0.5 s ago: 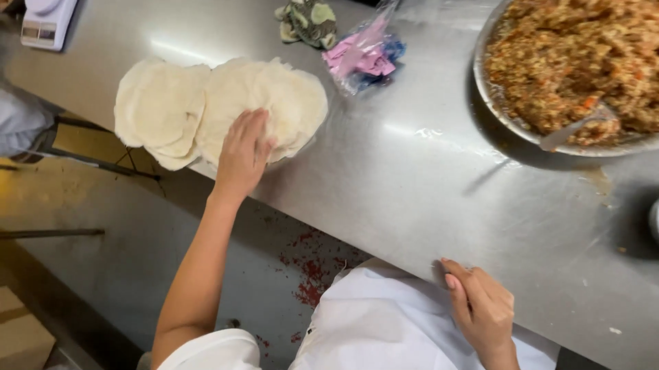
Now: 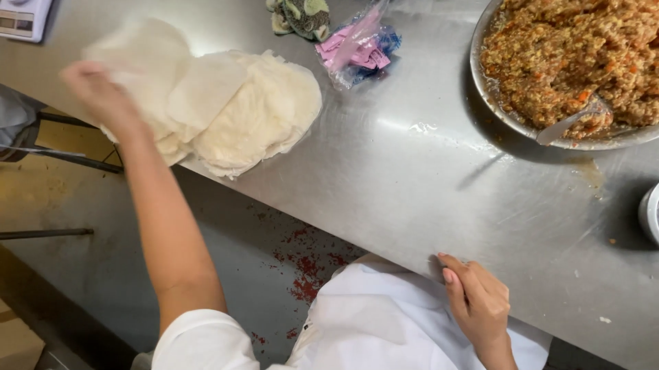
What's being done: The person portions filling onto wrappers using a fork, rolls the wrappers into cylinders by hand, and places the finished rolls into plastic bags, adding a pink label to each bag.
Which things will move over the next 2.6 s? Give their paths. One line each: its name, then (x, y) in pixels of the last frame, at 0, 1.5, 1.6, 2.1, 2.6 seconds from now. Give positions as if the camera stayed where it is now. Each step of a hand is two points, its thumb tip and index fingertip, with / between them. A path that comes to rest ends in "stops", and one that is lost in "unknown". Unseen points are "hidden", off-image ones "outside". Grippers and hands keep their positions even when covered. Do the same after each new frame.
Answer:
thin round wrapper: (139, 67) (494, 251) stops
metal fork: (571, 121) (571, 121) (571, 121) (571, 121) (656, 87)
left hand: (105, 85)/(98, 75) (430, 266)/(453, 274) (432, 268)/(451, 275) (433, 273)/(446, 279) (436, 269)/(448, 278)
right hand: (451, 274)/(441, 261) outside (622, 235)/(647, 214) (539, 162)/(568, 131) (642, 72)/(629, 80)

